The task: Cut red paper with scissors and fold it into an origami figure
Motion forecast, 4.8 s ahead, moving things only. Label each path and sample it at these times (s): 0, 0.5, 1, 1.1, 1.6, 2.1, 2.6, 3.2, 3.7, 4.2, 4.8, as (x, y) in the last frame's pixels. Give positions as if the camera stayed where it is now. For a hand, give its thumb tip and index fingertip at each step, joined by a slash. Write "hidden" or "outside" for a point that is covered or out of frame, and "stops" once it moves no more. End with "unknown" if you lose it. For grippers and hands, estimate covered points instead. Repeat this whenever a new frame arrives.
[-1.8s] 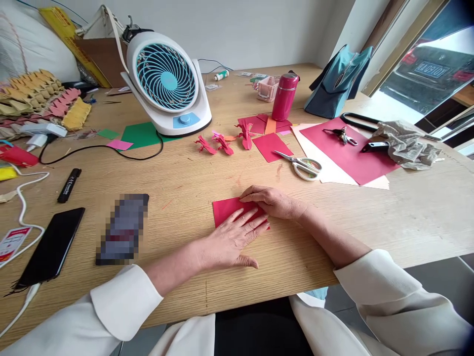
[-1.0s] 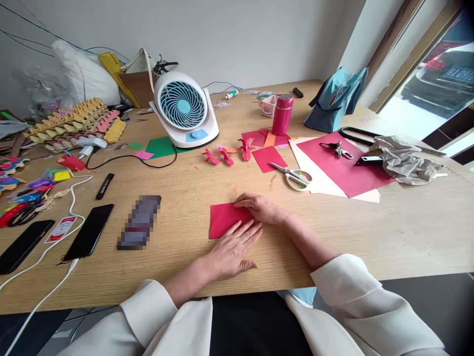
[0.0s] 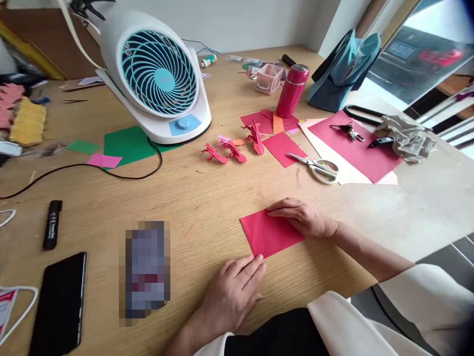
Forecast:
red paper square: (270, 232) (261, 229) (286, 302) (288, 298) (231, 262) (277, 221) (267, 207) (252, 200) (246, 197) (245, 196) (231, 192)
left hand: (260, 297)/(269, 267) (251, 293)/(259, 280) unknown
right hand: (284, 218)/(266, 217) (276, 259)/(266, 226) (315, 334)/(294, 314) (321, 325)/(302, 308) (252, 259)/(251, 264) (289, 190)/(291, 204) (281, 191)/(281, 204) (272, 206)/(280, 217) (271, 208)/(278, 222) (271, 216)/(278, 223) (315, 168)/(314, 166)

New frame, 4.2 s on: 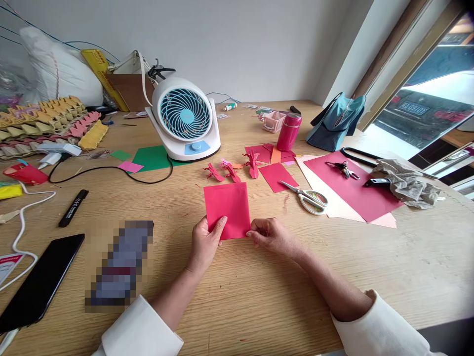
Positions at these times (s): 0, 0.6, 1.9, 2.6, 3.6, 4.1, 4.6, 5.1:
red paper square: (227, 210) (215, 203) (200, 201) (205, 202) (203, 200) (203, 199) (209, 202) (210, 203)
white-handled scissors: (306, 196) (301, 193) (250, 244) (250, 240) (255, 236) stops
left hand: (226, 218)/(223, 220) (213, 210)/(212, 207) (195, 206)/(196, 204) (201, 205)/(202, 202) (203, 203)/(204, 198) (203, 204)/(205, 197) (208, 206)/(211, 201) (209, 207)/(213, 203)
right hand: (247, 233)/(254, 242) (306, 198)/(306, 196) (250, 242)/(242, 262) (250, 237)/(242, 256) (251, 234)/(247, 250) stops

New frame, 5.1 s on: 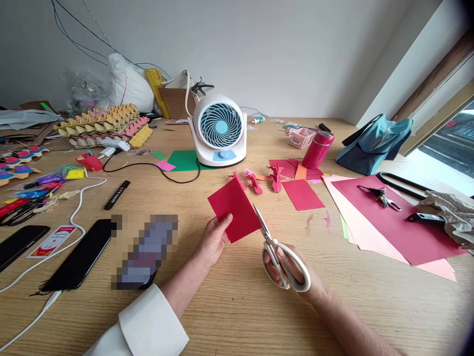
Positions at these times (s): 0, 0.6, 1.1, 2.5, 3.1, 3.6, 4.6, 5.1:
red paper square: (234, 210) (235, 209) (240, 213) (243, 220) stops

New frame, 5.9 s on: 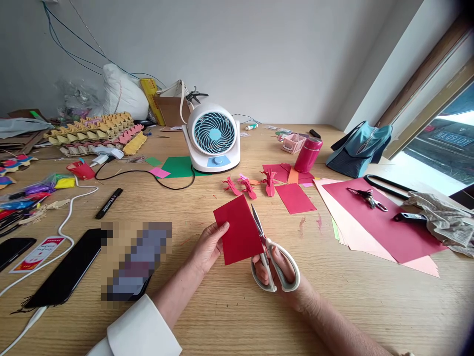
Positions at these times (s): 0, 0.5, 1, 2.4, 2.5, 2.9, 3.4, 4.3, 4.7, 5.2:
red paper square: (239, 229) (239, 229) (240, 229) (246, 237) (246, 237) (246, 237) (246, 237) (242, 233) (243, 235) (246, 233)
white-handled scissors: (269, 250) (269, 251) (269, 252) (274, 249) (274, 249) (275, 248) (276, 249) (351, 221) (359, 233) (359, 233)
left hand: (231, 222)/(233, 220) (231, 223)/(233, 220) (232, 224)/(235, 221) (239, 229)/(241, 226) (239, 228)/(241, 225) (240, 230)/(242, 227) (240, 230)/(242, 226) (235, 226)/(237, 222) (237, 227)/(237, 224) (239, 230)/(241, 231)
right hand: (273, 247)/(254, 260) (272, 249)/(258, 263) (269, 250)/(255, 262) (272, 246)/(269, 272) (272, 245)/(270, 272) (273, 245)/(269, 270) (273, 245)/(269, 270) (345, 225)/(354, 231) (308, 220)/(305, 221) (264, 242)/(272, 251)

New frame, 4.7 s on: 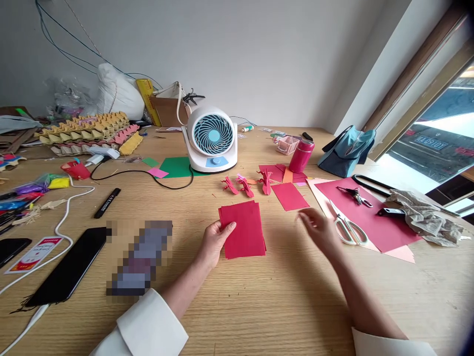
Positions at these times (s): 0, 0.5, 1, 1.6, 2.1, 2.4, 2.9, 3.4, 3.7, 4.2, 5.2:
red paper square: (242, 230) (245, 228) (245, 227) (245, 227) (242, 224) (239, 221) (246, 230) (249, 231) (250, 227) (253, 234) (250, 244)
red paper square: hidden (251, 230) (250, 226) (254, 226) (298, 209) (301, 208) stops
left hand: (237, 223)/(236, 221) (239, 225)/(240, 226) (236, 224)/(233, 231) (236, 223)/(233, 232) (232, 221)/(230, 227) (231, 220)/(228, 222) (234, 223)/(231, 215) (235, 226)/(230, 212) (235, 228)/(232, 212) (242, 232)/(246, 223) (248, 237)/(248, 238)
right hand: (301, 216)/(299, 216) (262, 236)/(269, 245) (270, 227)/(272, 243) (266, 230)/(272, 241) (313, 204)/(310, 204) (302, 209)/(301, 199) (267, 243)/(256, 236) (271, 240)/(265, 233) (271, 240)/(266, 233) (268, 242)/(268, 241) (261, 248)/(267, 251)

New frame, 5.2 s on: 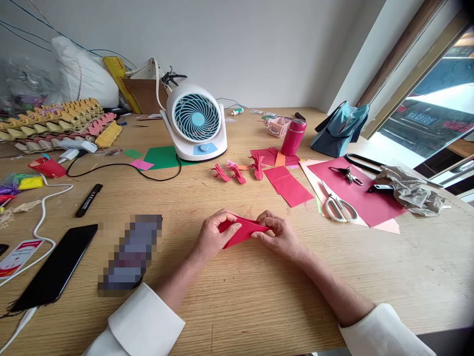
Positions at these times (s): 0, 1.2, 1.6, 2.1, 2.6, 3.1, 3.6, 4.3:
left hand: (240, 224)/(239, 225) (237, 223)/(234, 226) (237, 223)/(234, 226) (236, 222)/(228, 210) stops
right hand: (253, 233)/(259, 236) (264, 219)/(262, 214) (265, 219)/(265, 215) (263, 219)/(265, 216) (262, 218)/(264, 212) (263, 218)/(264, 211) (262, 218)/(265, 212) (260, 220)/(260, 214)

